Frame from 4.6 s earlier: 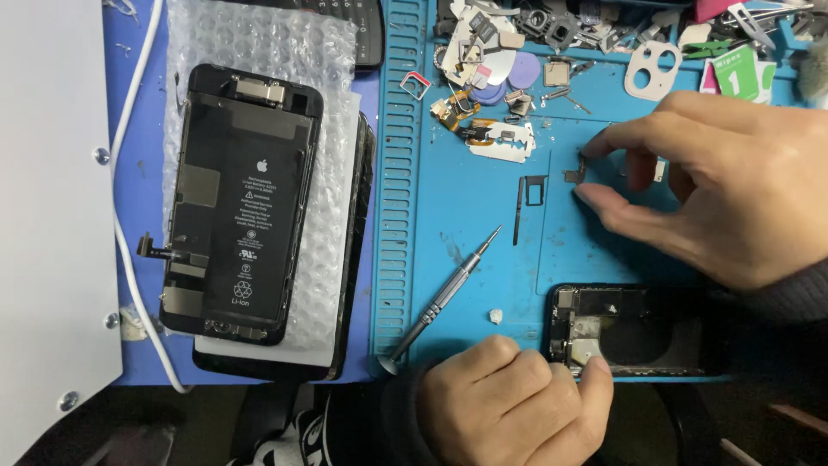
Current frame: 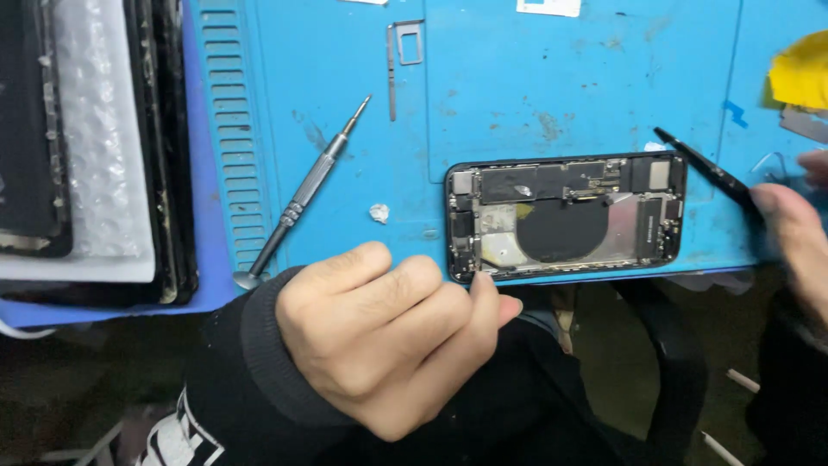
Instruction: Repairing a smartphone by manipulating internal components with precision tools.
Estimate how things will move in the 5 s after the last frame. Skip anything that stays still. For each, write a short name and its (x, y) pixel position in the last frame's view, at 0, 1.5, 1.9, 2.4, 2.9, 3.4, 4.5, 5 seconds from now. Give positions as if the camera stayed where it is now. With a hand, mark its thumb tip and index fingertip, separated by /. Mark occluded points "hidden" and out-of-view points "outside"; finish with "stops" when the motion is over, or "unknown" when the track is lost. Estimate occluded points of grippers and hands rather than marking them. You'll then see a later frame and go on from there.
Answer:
left hand: (501, 288)/(482, 273) (518, 291)/(481, 278) (519, 290)/(485, 276) (516, 287)/(484, 277) stops
right hand: (768, 211)/(770, 205) (767, 227)/(762, 197) (782, 231)/(777, 193) (786, 226)/(780, 193) (781, 205)/(787, 202) stops

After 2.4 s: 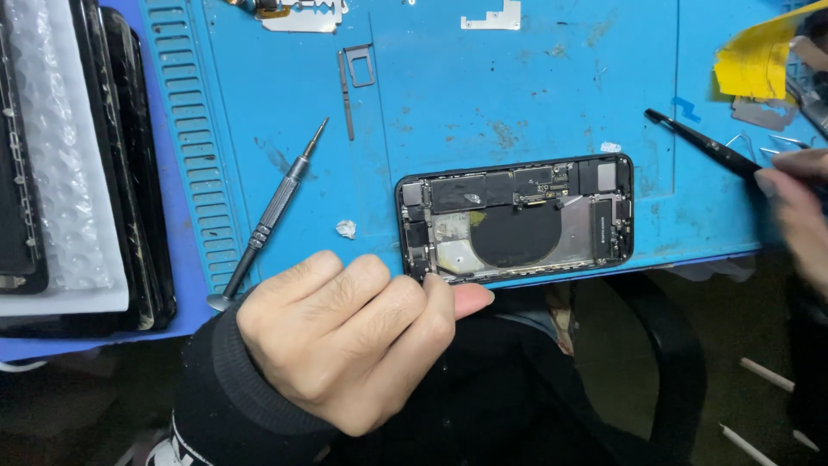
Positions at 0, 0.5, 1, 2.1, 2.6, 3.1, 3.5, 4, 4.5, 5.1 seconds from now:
left hand: (474, 286)/(438, 278) (471, 281)/(437, 274) (473, 275)/(438, 270) (474, 278)/(440, 272) (474, 281)/(438, 272) (469, 298)/(441, 276) (515, 300)/(453, 199) (519, 304)/(459, 217) (507, 310)/(469, 238) (509, 309)/(471, 236)
right hand: (781, 205)/(772, 172) (777, 184)/(784, 181) (782, 185)/(790, 189) (780, 186)/(788, 187) (783, 181)/(787, 186) (764, 212)/(767, 201) (748, 237)/(750, 221) unknown

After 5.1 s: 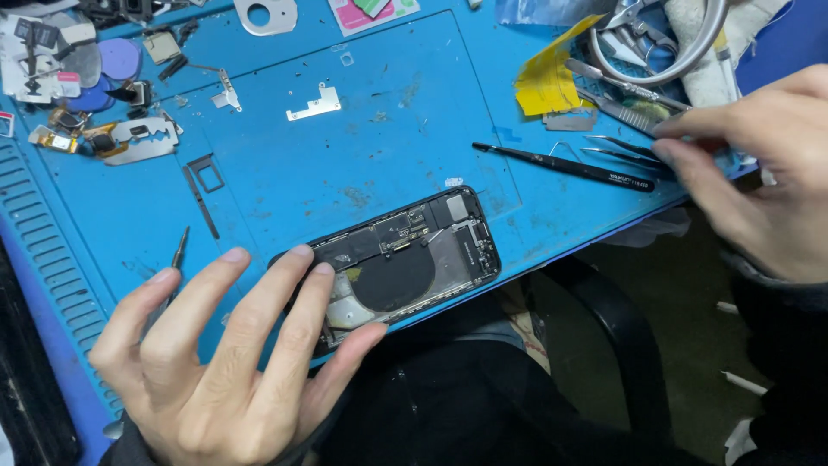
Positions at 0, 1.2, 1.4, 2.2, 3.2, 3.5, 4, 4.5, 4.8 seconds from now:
gray precision screwdriver: (175, 269) (175, 269) (175, 269) (327, 354) (538, 133) (559, 158) (548, 177) (548, 178) (537, 180)
left hand: (363, 333)/(312, 283) (348, 390)/(296, 391) (124, 368)/(62, 351) outside (316, 315)/(237, 243) (311, 303)/(230, 238) (302, 314)/(235, 243) stops

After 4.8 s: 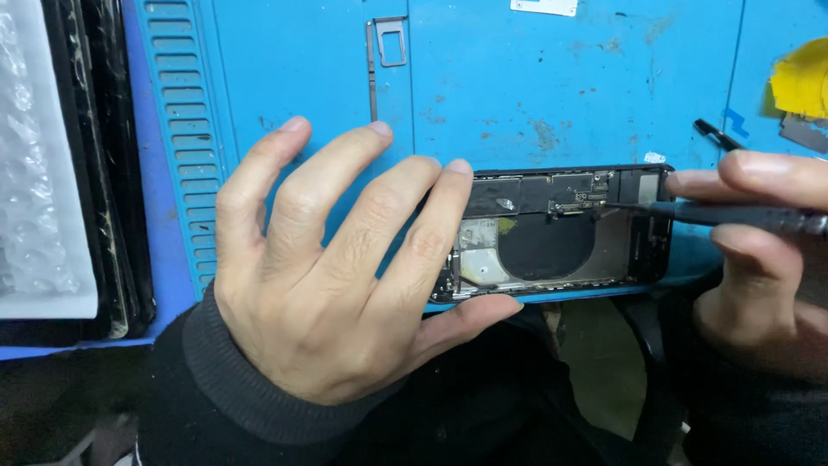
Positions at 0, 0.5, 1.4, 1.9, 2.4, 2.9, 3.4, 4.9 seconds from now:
gray precision screwdriver: (750, 216) (752, 215) (755, 212) (757, 209) (767, 215) (763, 222) (772, 211) outside
left hand: (518, 289)/(454, 170) (520, 286)/(454, 165) (522, 296)/(454, 170) (520, 285)/(453, 165) (525, 295)/(455, 167) (522, 304)/(452, 176) (522, 304)/(450, 176) outside
right hand: (788, 230)/(732, 244) (782, 229)/(753, 227) (782, 232)/(745, 198) (811, 229)/(764, 221) (821, 241)/(783, 204) (811, 246)/(755, 217) (732, 221)/(754, 190) (819, 346)/outside

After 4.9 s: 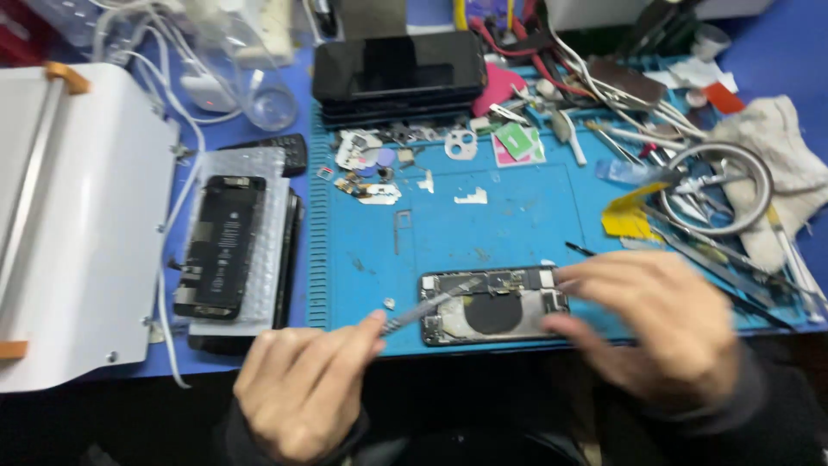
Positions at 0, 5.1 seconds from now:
gray precision screwdriver: (411, 315) (329, 265)
left hand: (376, 337)/(373, 312) (428, 305)/(401, 251)
right hand: (555, 308)/(578, 280) (642, 223)/(617, 210)

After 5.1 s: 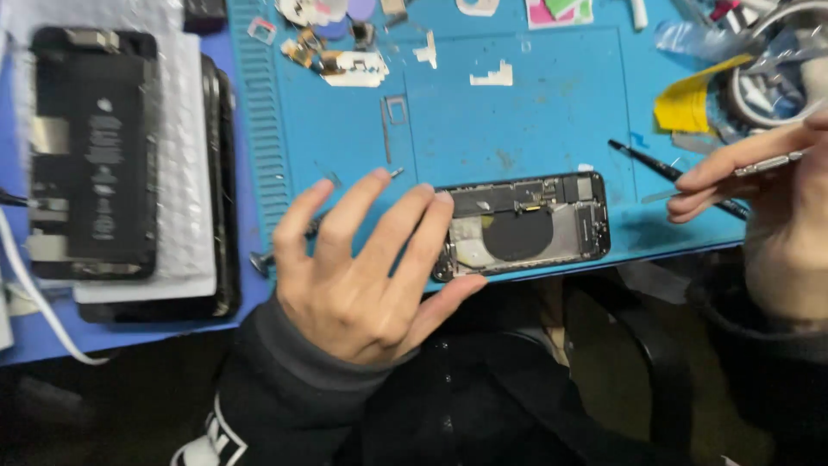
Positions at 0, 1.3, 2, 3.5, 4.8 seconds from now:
metal scalpel pry tool: (757, 167) (673, 221) (688, 233) (654, 222) (659, 215)
left hand: (476, 274)/(431, 197) (487, 265)/(426, 188) (479, 258)/(424, 185) stops
right hand: (804, 161)/(758, 134) (673, 242)/(650, 209) (688, 237)/(670, 230) (647, 229)/(651, 219) (651, 218)/(637, 214)

